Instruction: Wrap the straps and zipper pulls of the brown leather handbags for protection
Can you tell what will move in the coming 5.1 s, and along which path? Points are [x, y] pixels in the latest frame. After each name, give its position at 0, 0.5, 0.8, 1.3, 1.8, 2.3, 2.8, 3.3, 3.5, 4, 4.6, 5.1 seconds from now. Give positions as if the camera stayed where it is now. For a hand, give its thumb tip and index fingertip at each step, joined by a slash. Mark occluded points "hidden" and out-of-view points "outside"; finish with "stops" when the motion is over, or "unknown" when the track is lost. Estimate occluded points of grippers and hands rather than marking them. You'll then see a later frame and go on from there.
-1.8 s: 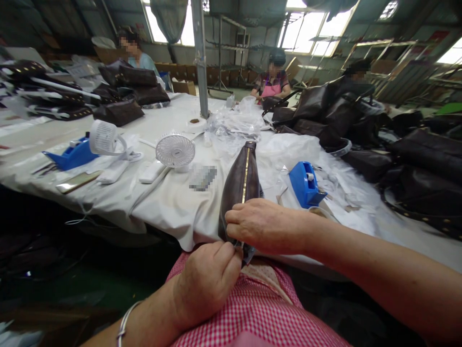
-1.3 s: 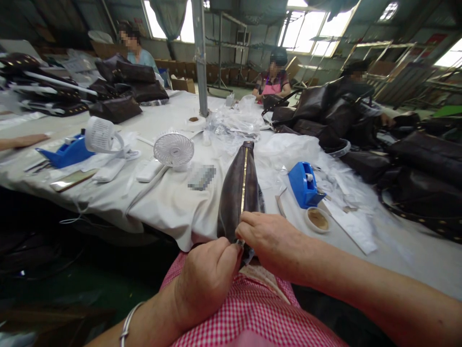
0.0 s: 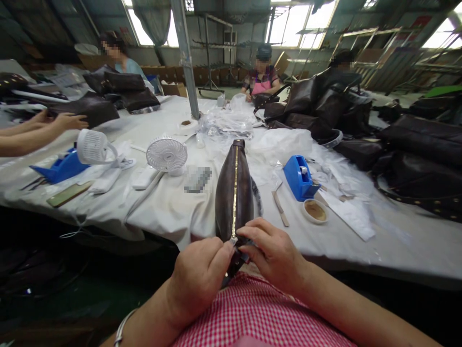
brown leather handbag with studded strap: [234, 198] [235, 195] [237, 183] [235, 192] [237, 194] [243, 197] [245, 195] [237, 185] [239, 186] [245, 168] [236, 183] [238, 191]
small clear plastic zipper-pull sleeve: [233, 243] [234, 238] [232, 212] [224, 201] [224, 211] [214, 214] stops
left hand: [229, 255]/[233, 252] [230, 245]/[231, 249] [233, 206]/[232, 199] [236, 206]/[235, 217] [214, 198]/[209, 191] [275, 288]/[276, 261] [282, 281]/[276, 251] [221, 194]/[263, 214] [252, 202]/[273, 223] [276, 187]/[274, 207] [233, 181]/[241, 198] [270, 204]/[270, 214]
right hand: [246, 244]/[237, 237] [240, 241]/[232, 246] [239, 228]/[244, 235] [238, 229]/[241, 238] [240, 276]/[237, 262] [287, 229]/[288, 230] [259, 179]/[265, 186] [277, 190]/[255, 176] [275, 182]/[273, 193] [287, 171]/[278, 196] [257, 236]/[245, 207] [257, 176]/[254, 188]

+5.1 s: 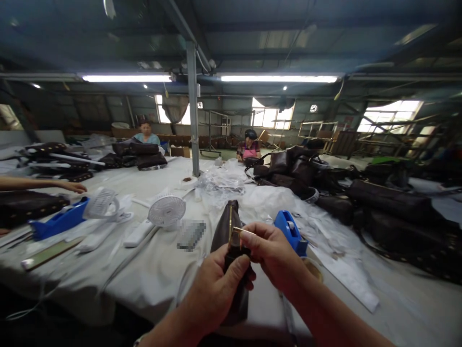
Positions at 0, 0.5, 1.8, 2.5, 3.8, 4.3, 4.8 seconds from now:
brown leather handbag with studded strap: [230, 246] [236, 244] [239, 247] [234, 243] hidden [238, 241] [223, 244]
long clear plastic strap sleeve: [248, 255] [248, 255] [295, 209] [257, 218] hidden [220, 230] [237, 241]
left hand: [249, 255]/[253, 265] [228, 292]/[240, 286] [229, 217]/[228, 226] [272, 245]/[272, 258] unknown
right hand: [240, 235]/[240, 243] [272, 260]/[251, 271] [289, 192]/[293, 186] [259, 212]/[257, 201] unknown

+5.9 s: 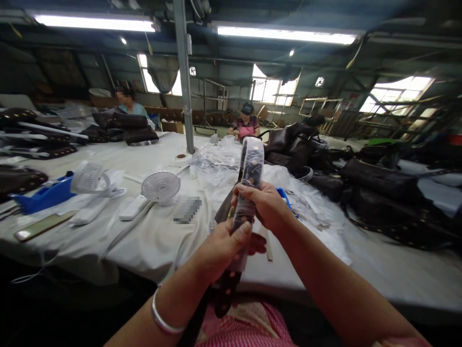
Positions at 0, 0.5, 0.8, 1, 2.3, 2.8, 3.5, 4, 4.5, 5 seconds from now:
brown leather handbag with studded strap: [226, 217] [231, 223] [233, 230] [233, 228] [226, 228] [228, 223] [228, 227] stops
long clear plastic strap sleeve: [250, 183] [255, 214] [262, 219] [259, 222] [250, 225] [252, 209] [252, 213] stops
left hand: [250, 220]/[256, 227] [276, 259]/[265, 280] [287, 284]/[272, 296] unknown
right hand: [238, 190]/[236, 194] [254, 155]/[248, 162] [255, 156]/[252, 161] [253, 164]/[248, 170] [245, 178]/[243, 186] [260, 191]/[259, 191] [254, 200]/[256, 205] [261, 195]/[262, 200] [260, 196]/[257, 197] [258, 197]/[258, 201]

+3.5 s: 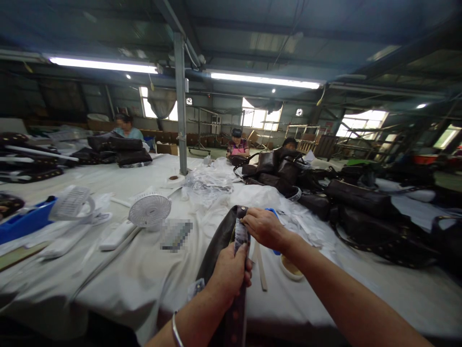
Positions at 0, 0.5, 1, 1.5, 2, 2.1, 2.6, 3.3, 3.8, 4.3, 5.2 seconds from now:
brown leather handbag with studded strap: [218, 253] [218, 251] [219, 253] [218, 254] [222, 254] [220, 253] [224, 251] [223, 250] [228, 247] [231, 243] [232, 259]
long clear plastic strap sleeve: [241, 236] [242, 235] [242, 236] [242, 237] [247, 241] [245, 239] [249, 238] [245, 243] [247, 238] [249, 238] [250, 244]
left hand: [246, 246]/[249, 252] [245, 244]/[250, 249] [246, 245]/[251, 250] [247, 245]/[251, 251] [253, 254]/[255, 264] [250, 247]/[251, 258] [254, 243]/[256, 258] [253, 241]/[254, 259] [253, 239]/[254, 259] [257, 254]/[254, 265] [258, 223]/[256, 229]
right hand: [244, 223]/[245, 228] [249, 218]/[251, 223] [248, 219]/[246, 220] [247, 220]/[247, 224] [267, 206]/[255, 201] [265, 220]/[248, 209] [243, 218]/[244, 218] [246, 228]/[235, 221] [245, 217]/[238, 209] [264, 221]/[260, 210] [260, 219]/[254, 218]

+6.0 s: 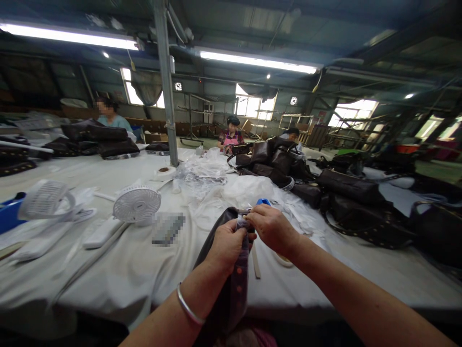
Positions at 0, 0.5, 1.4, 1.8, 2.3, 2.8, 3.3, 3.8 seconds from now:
brown leather handbag with studded strap: [222, 270] [222, 274] [222, 273] [221, 272] [220, 271] [219, 268] [219, 269] [218, 261]
long clear plastic strap sleeve: [241, 241] [242, 242] [242, 241] [242, 237] [242, 231] [242, 229] [242, 230] [244, 236]
left hand: [250, 229]/[253, 223] [255, 227]/[253, 232] [249, 229]/[250, 232] [250, 228]/[251, 233] [248, 227]/[249, 237] [245, 230]/[249, 238] [247, 230]/[250, 237] [250, 234]/[252, 242]
right hand: [250, 221]/[250, 226] [249, 218]/[252, 224] [248, 223]/[250, 230] [249, 221]/[251, 229] [250, 213]/[250, 220] [246, 213]/[243, 213] [247, 213]/[245, 215] [249, 204]/[249, 209]

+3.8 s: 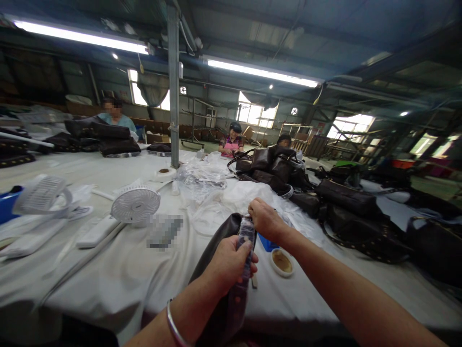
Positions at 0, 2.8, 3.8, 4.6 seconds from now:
brown leather handbag with studded strap: [218, 268] [192, 312] [232, 252] [217, 260]
long clear plastic strap sleeve: [245, 243] [214, 212] [269, 215] [207, 209]
left hand: [252, 241]/[253, 249] [231, 223]/[232, 226] [267, 269]/[268, 282] [212, 218]/[215, 223]

